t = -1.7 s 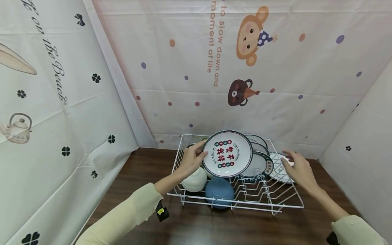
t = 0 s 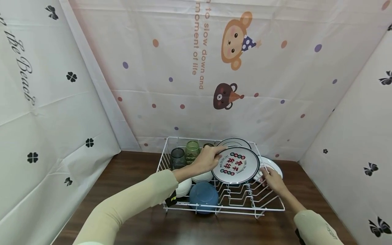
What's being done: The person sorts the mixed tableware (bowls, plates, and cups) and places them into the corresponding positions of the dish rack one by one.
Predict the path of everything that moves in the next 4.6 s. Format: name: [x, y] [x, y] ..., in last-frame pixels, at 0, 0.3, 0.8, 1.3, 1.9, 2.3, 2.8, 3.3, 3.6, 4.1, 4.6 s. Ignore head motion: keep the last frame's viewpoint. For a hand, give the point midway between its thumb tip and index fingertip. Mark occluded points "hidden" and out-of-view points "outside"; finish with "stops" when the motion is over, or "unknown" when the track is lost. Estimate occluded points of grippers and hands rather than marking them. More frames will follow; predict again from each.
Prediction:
white plate with red characters: [235, 165] [237, 168] [237, 171] [238, 172] [234, 176] [237, 176] [238, 178] stops
left hand: [227, 151] [229, 153] [230, 158] [231, 159] [228, 163] [231, 163] [232, 166] [233, 168] [233, 170] [232, 170] [176, 141]

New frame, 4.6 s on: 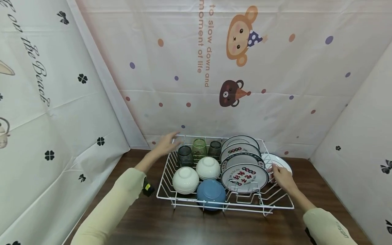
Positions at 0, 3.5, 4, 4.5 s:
white plate with dark flower outline: [274, 165] hidden hidden [292, 145]
left hand: [183, 139] [172, 157] stops

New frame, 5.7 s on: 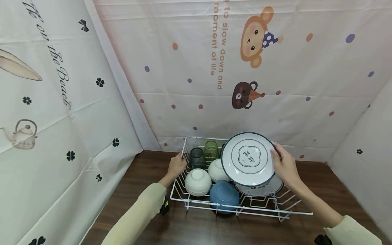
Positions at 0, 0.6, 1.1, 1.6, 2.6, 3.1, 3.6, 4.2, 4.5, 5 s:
white plate with dark flower outline: [249, 159] [246, 161] [247, 161] [246, 160] [232, 160] [227, 158] [230, 159] [236, 159] [243, 161] [255, 173]
left hand: [185, 161] [185, 160] [188, 155] [217, 165] [213, 159] [208, 157] [211, 156] [218, 155] [225, 156] [238, 164]
right hand: [275, 146] [271, 149] [273, 150] [272, 150] [263, 143] [284, 149] [286, 161] stops

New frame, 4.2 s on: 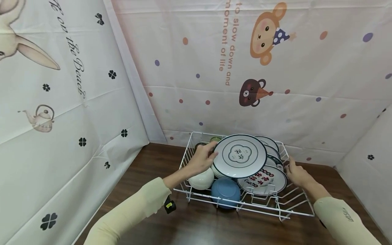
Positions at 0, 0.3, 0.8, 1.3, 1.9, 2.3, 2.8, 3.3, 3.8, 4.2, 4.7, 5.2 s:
white plate with dark flower outline: [239, 155] [246, 157] [257, 171] [262, 172] [265, 179] [266, 181] [267, 182] [266, 183] [268, 187] [266, 189] stops
left hand: [222, 150] [229, 152] [241, 160] [247, 160] [252, 167] [254, 170] [255, 172] [254, 173] [258, 177] [257, 178] [258, 180] [258, 182]

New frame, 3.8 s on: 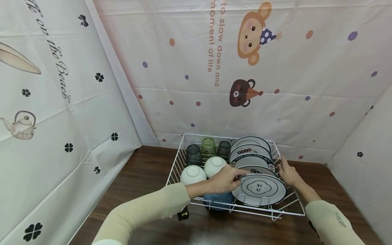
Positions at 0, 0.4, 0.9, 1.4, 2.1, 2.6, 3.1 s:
left hand: [248, 178] [248, 179] [249, 181] [249, 183] [239, 179] [201, 140] unknown

